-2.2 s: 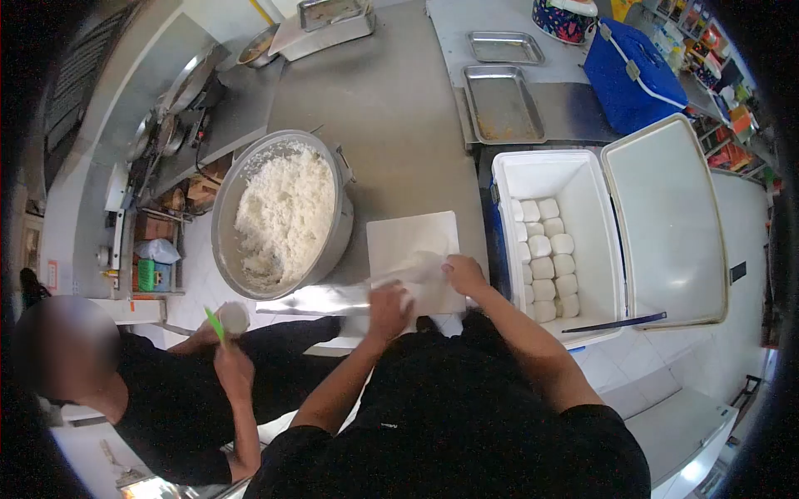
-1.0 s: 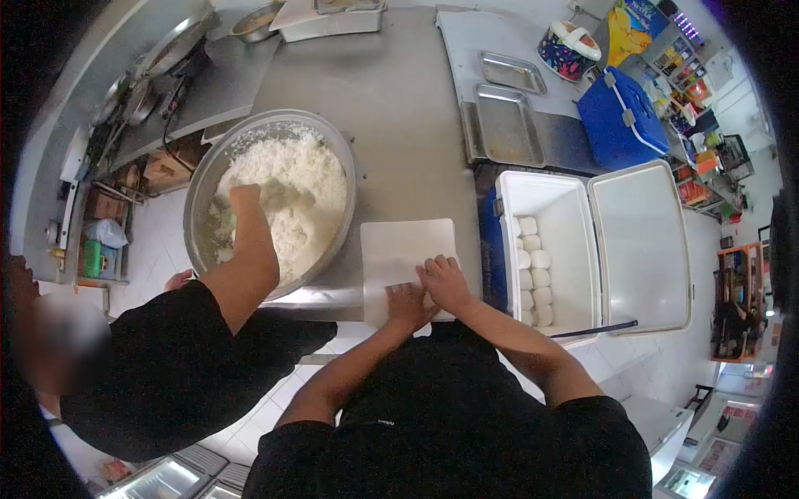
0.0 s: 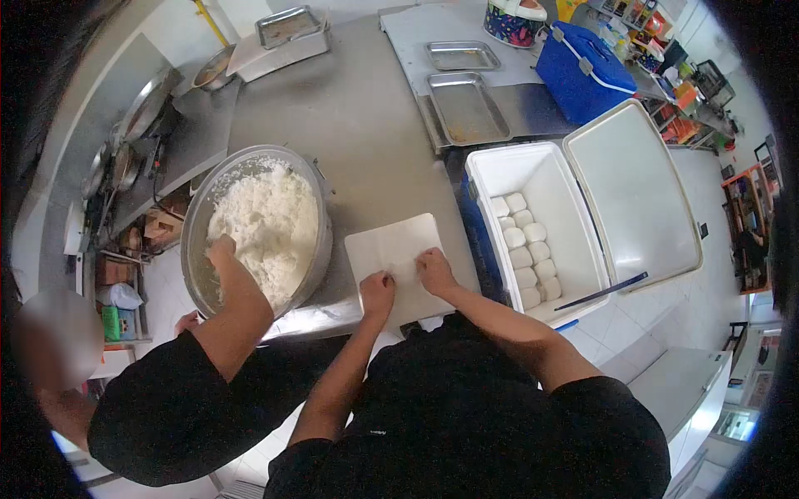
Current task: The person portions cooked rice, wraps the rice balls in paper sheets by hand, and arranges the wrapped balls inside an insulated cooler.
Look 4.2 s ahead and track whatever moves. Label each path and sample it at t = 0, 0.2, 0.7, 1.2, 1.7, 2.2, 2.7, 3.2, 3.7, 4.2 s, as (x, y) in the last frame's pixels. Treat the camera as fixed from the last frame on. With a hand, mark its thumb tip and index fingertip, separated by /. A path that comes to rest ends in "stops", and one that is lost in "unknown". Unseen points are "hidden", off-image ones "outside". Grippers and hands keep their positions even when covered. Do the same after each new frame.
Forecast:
paper-wrapped rice ball: (402, 271) (408, 262) (494, 227) (505, 225) (510, 221) stops
paper-wrapped rice ball: hidden hidden hidden hidden hidden hidden hidden hidden (386, 274) (403, 274)
left hand: (390, 279)/(388, 277) (405, 266)/(403, 267) (460, 261)/(447, 225) (418, 309)/(399, 281) (402, 313)/(404, 298) (397, 297)/(393, 287) (395, 315)/(392, 305) (400, 316)/(397, 313) (408, 306)/(404, 284) (396, 306)/(389, 296)
right hand: (414, 262)/(421, 266) (405, 259)/(416, 260) (501, 231)/(499, 216) (504, 222)/(498, 219) (479, 228)/(482, 212) (427, 309)/(427, 287) (432, 298)/(430, 294) (437, 317)/(434, 302) (426, 317)/(431, 292) (427, 273)/(431, 271)

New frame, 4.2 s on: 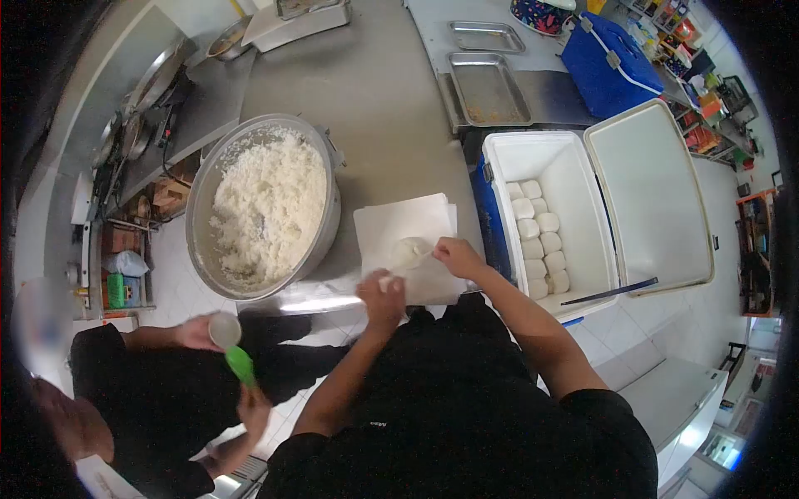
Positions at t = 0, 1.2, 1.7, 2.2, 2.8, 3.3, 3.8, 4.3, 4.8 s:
paper-wrapped rice ball: (409, 253) (402, 252) (393, 253) (406, 245) (408, 241) (414, 243) (411, 237) (449, 238) (536, 183)
left hand: (400, 285)/(394, 275) (437, 272)/(418, 241) (385, 257)/(362, 238) (385, 257)/(385, 248) (388, 240)/(385, 238) (406, 243)/(406, 244) (427, 226)/(411, 234) (443, 226)/(455, 223) (436, 281)/(428, 247)
right hand: (434, 254)/(439, 252) (413, 234)/(411, 227) (407, 273)/(411, 247) (433, 251)/(434, 249) (431, 247)/(434, 236) (424, 236)/(427, 244) (411, 247)/(419, 222) (439, 236)/(446, 226) (532, 188)/(544, 178)

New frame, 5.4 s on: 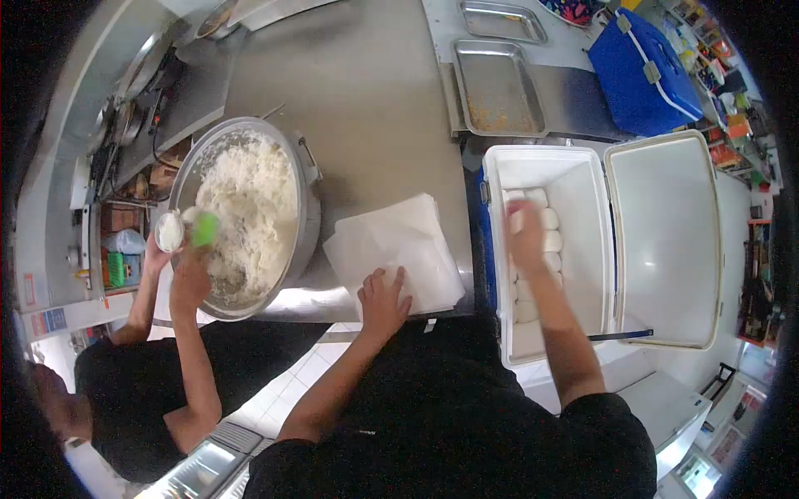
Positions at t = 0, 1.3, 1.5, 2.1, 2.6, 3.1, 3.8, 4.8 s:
paper-wrapped rice ball: hidden (385, 280) (389, 279) (384, 287) (383, 280) (381, 278) (387, 263) (396, 258)
left hand: (409, 301)/(401, 271) (367, 305)/(364, 299) (365, 293)/(359, 296) (403, 318)/(386, 287) (408, 311)/(389, 277) (390, 303)/(373, 267) (360, 272)/(362, 262) (404, 259)/(418, 256)
right hand: (508, 215)/(507, 210) (418, 317)/(417, 283) (415, 312)/(417, 293) (424, 291)/(437, 293) (405, 262)/(404, 246) (384, 296)/(386, 277) (411, 278)/(413, 271) (401, 277)/(411, 259)

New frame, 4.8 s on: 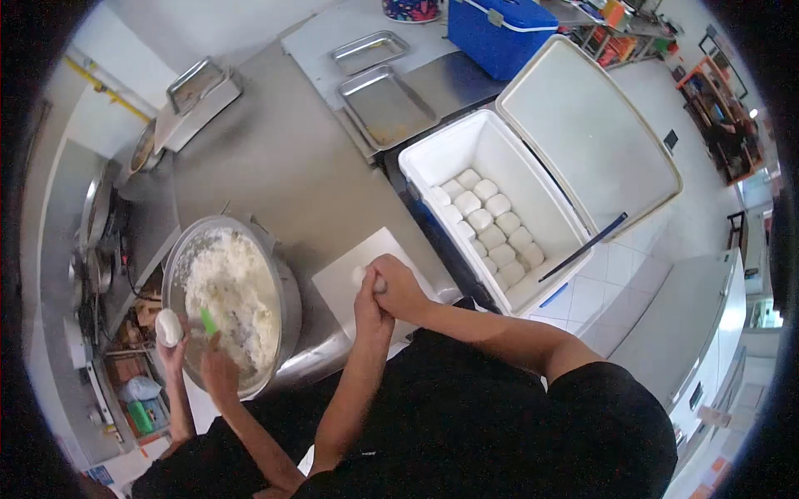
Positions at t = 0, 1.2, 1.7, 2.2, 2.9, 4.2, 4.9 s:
paper-wrapped rice ball: (367, 278) (450, 191) stops
left hand: (368, 269)/(381, 265) (380, 335)/(374, 319) (360, 322)/(357, 326) (408, 325)/(382, 301) (409, 314)/(385, 293) (360, 316)/(353, 304) (365, 304)/(358, 305)
right hand: (373, 285)/(374, 266) (437, 183)/(440, 176) (411, 303)/(410, 291) (413, 282)/(416, 275) (381, 288)/(368, 273) (401, 293)/(394, 287) (391, 288)/(392, 287)

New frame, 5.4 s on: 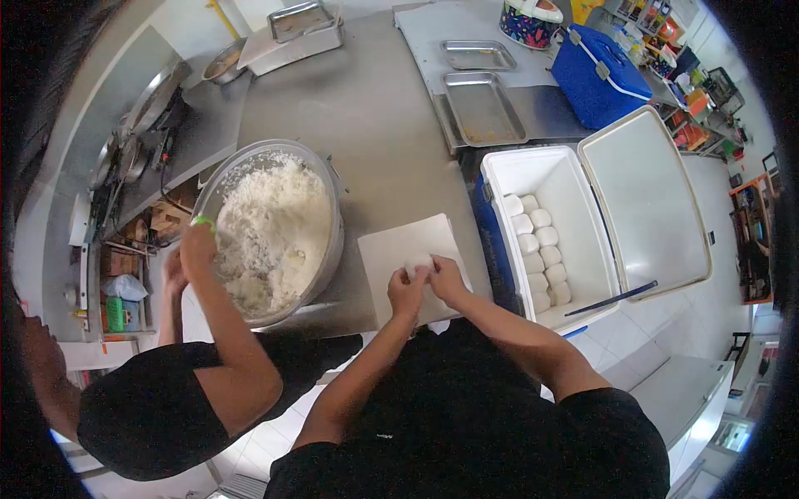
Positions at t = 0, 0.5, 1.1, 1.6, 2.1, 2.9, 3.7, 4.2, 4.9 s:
paper-wrapped rice ball: (419, 266) (431, 272) (532, 202) stops
paper-wrapped rice ball: hidden hidden hidden hidden (406, 278) (412, 282) (408, 287) (414, 277) (415, 262)
left hand: (424, 269)/(414, 271) (427, 263)/(417, 258) (449, 295)/(431, 264) (438, 321)/(435, 294) (423, 323)/(422, 311) (439, 309)/(421, 276) (423, 304)/(405, 285) (393, 295)/(393, 283) (401, 269)/(401, 268)
right hand: (420, 269)/(422, 265) (436, 273)/(438, 255) (528, 199)/(527, 192) (528, 186)/(529, 179) (455, 294)/(453, 291) (435, 241)/(450, 238) (413, 289)/(413, 270) (438, 284)/(434, 275) (412, 264)/(426, 270)

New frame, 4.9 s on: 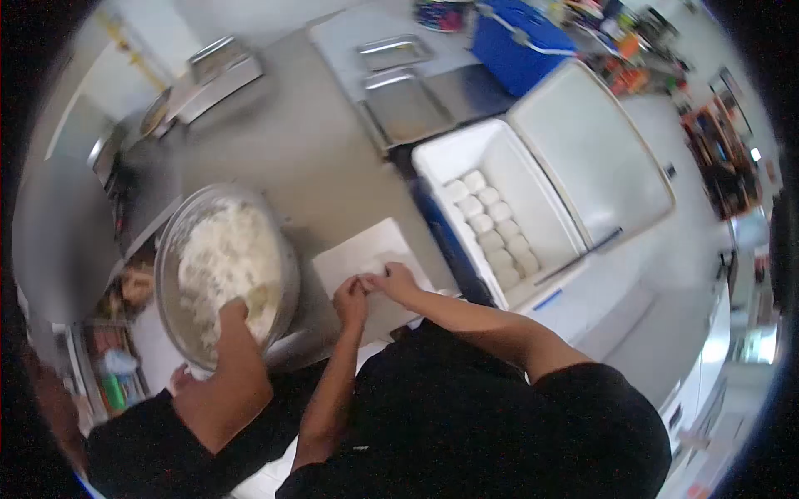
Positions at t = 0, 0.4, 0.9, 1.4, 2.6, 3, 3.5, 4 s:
paper-wrapped rice ball: (372, 271) (371, 269) (507, 214) hidden (488, 196) stops
left hand: (359, 282)/(359, 280) (381, 256)/(382, 256) (390, 262)/(383, 248) (369, 305)/(361, 294) (382, 324)/(377, 317) (376, 314)/(371, 304) (379, 320)/(372, 311) (364, 329)/(357, 318)
right hand: (368, 275)/(384, 276) (377, 280)/(377, 253) (500, 216)/(506, 218) (486, 282)/(485, 278) (407, 312)/(399, 288) (408, 313)/(400, 284) (413, 291)/(402, 285) (411, 287)/(406, 279)

